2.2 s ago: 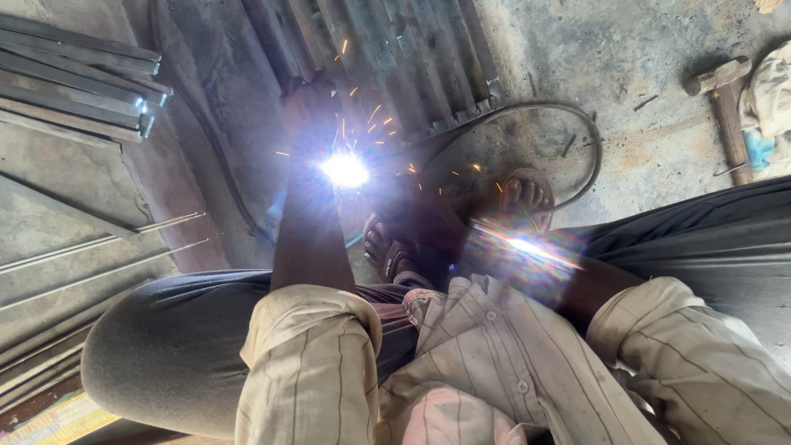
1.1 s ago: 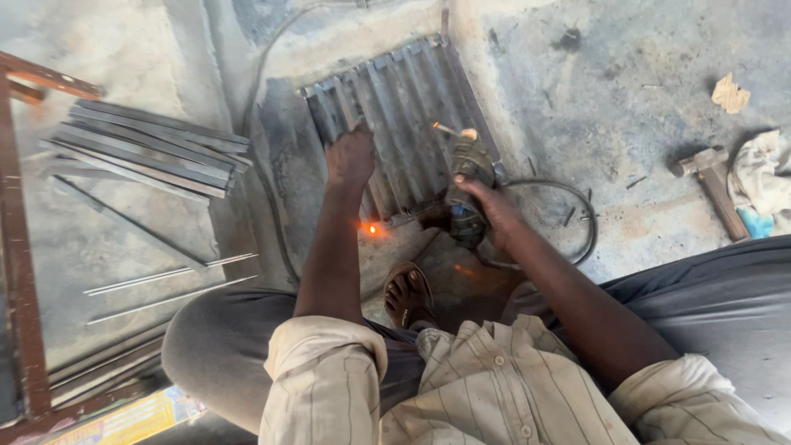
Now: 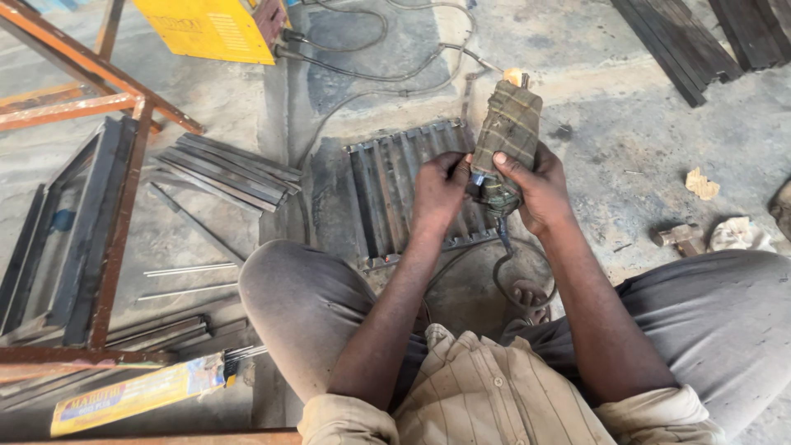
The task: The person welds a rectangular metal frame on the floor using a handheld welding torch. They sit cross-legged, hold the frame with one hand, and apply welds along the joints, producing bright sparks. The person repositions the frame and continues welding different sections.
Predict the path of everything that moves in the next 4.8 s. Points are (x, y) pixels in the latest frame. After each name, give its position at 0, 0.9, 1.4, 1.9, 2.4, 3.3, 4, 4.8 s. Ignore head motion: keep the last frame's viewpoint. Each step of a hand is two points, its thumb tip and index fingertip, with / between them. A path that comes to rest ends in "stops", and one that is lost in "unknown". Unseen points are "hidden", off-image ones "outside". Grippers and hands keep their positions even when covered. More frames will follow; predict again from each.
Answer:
cloth-wrapped welding electrode holder: (507, 142) (432, 77) (382, 144) (363, 174) (367, 172) stops
left hand: (469, 154)/(471, 156) (421, 105)/(390, 65) (339, 136)/(326, 100) (325, 122)/(299, 77) (341, 214)/(346, 186) (437, 261)/(423, 267) (431, 261)/(421, 260) (431, 262)/(418, 268)
right hand: (498, 158)/(503, 137) (426, 126)/(441, 72) (390, 174)/(400, 142) (375, 196)/(377, 164) (376, 194)/(382, 161) stops

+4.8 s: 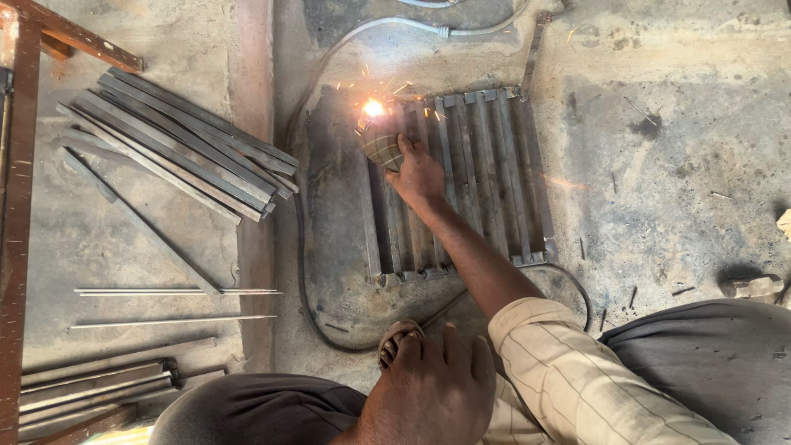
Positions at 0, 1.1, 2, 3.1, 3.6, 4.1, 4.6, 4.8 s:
left hand: (469, 362)/(449, 364) (464, 360)/(444, 363) (462, 370)/(448, 360) (459, 360)/(439, 361) (459, 364)/(440, 361) (464, 359)/(441, 362) (455, 360)/(441, 348) (453, 360)/(446, 334)
right hand: (386, 175)/(403, 135) (389, 169)/(401, 133) (383, 164)/(396, 142) (370, 162)/(396, 142) (370, 166)/(388, 139) (374, 166)/(399, 133) (390, 169)/(409, 132) (391, 168)/(412, 133)

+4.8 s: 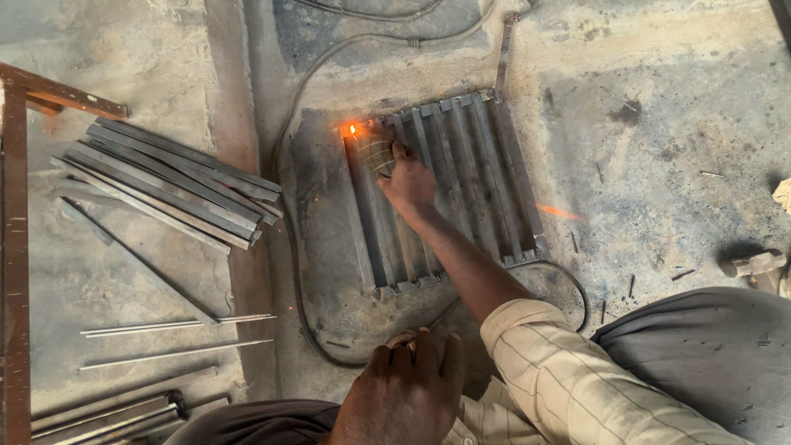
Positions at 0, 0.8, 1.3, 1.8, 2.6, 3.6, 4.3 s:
cloth-wrapped welding electrode holder: (377, 150) (382, 145) (380, 143) (380, 143) (378, 145) (381, 147) (417, 51)
left hand: (445, 365)/(437, 340) (446, 366)/(433, 345) (446, 368)/(433, 343) (442, 365)/(430, 342) (439, 365)/(436, 337) (434, 361)/(429, 337) (348, 294)/(364, 257)
right hand: (380, 179)/(398, 143) (381, 169)/(400, 142) (378, 171)/(399, 144) (377, 164)/(397, 150) (376, 166)/(396, 147) (382, 166)/(399, 148) (426, 75)/(429, 59)

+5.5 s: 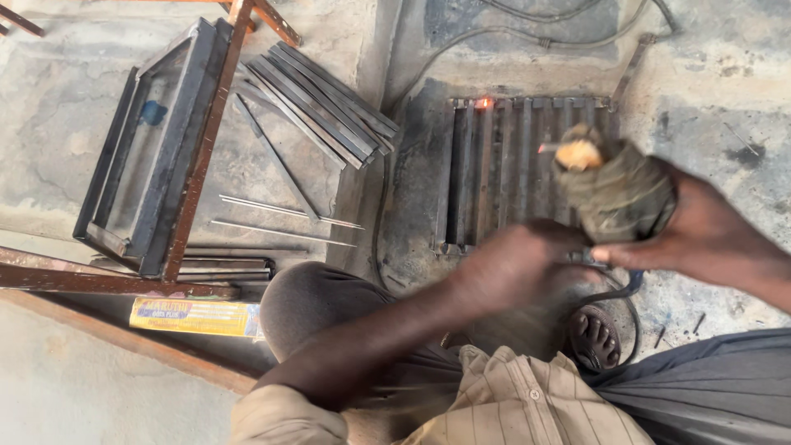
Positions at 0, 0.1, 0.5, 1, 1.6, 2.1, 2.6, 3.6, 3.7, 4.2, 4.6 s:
cloth-wrapped welding electrode holder: (612, 192) (644, 176) outside outside outside (679, 158) (642, 178) (628, 214) (611, 220) (598, 229) (605, 224)
thin welding rod: (290, 210) (290, 210) (290, 210) (290, 210) (367, 188) (492, 150) (414, 266) (450, 198) (455, 200) (438, 196) (408, 186)
left hand: (600, 276)/(597, 257) (548, 243)/(548, 234) (359, 229)/(361, 220) (340, 226)/(342, 222) (384, 236)/(382, 234) (466, 165)/(471, 156) (506, 248)/(501, 247) (505, 172)/(520, 161) (512, 184)/(522, 169) (515, 189)/(523, 169) (518, 183)/(536, 165)
right hand: (601, 263)/(613, 183) (624, 249)/(641, 165) (745, 189)/outside (789, 170)/outside outside (658, 212)/(690, 156) (638, 223)/(691, 153) (640, 262)/(605, 208) (626, 266)/(611, 205) (623, 267)/(608, 219) (609, 272)/(591, 226)

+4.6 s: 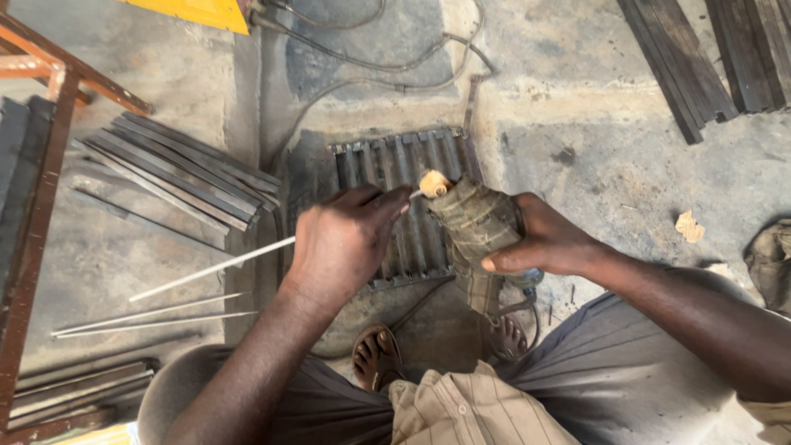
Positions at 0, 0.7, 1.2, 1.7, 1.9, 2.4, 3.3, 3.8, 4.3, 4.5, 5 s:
cloth-wrapped welding electrode holder: (480, 227) (532, 213) (499, 190) (417, 241) (401, 246) (402, 241) (402, 237) (407, 233) (405, 230) (401, 236) (401, 241)
thin welding rod: (278, 245) (354, 143) (373, 122) (383, 163) (377, 176) (378, 172) (379, 172) (381, 170) (375, 163) (373, 166) (377, 175)
left hand: (399, 210)/(409, 191) (292, 139)/(271, 139) (312, 165)/(286, 110) (421, 306)/(446, 276) (430, 337)/(449, 315) (438, 330)/(433, 324) (433, 329)/(437, 317) (427, 334)/(427, 326) (428, 333)/(427, 327) (427, 332)/(428, 323) (426, 334)/(441, 314)
right hand: (492, 267)/(471, 231) (553, 258)/(499, 200) (482, 241)/(505, 186) (423, 265)/(451, 233) (411, 272)/(428, 233) (403, 272)/(424, 222) (402, 268)/(421, 214) (401, 262)/(422, 214) (400, 258)/(420, 207) (403, 264)/(418, 213) (405, 271)/(418, 219)

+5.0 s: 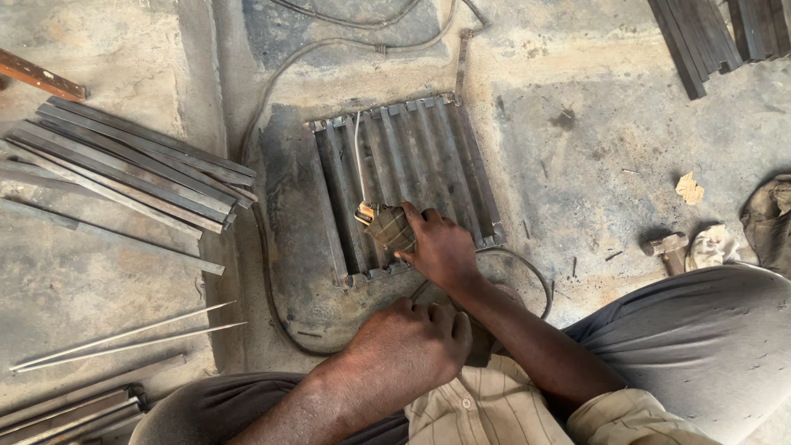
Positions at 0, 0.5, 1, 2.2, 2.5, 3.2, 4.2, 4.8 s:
left hand: (437, 344)/(451, 319) (436, 342)/(448, 317) (432, 345)/(443, 314) (433, 342)/(446, 318) (433, 343)/(447, 317) (428, 340)/(436, 320) (424, 344)/(444, 311) (432, 338)/(429, 331)

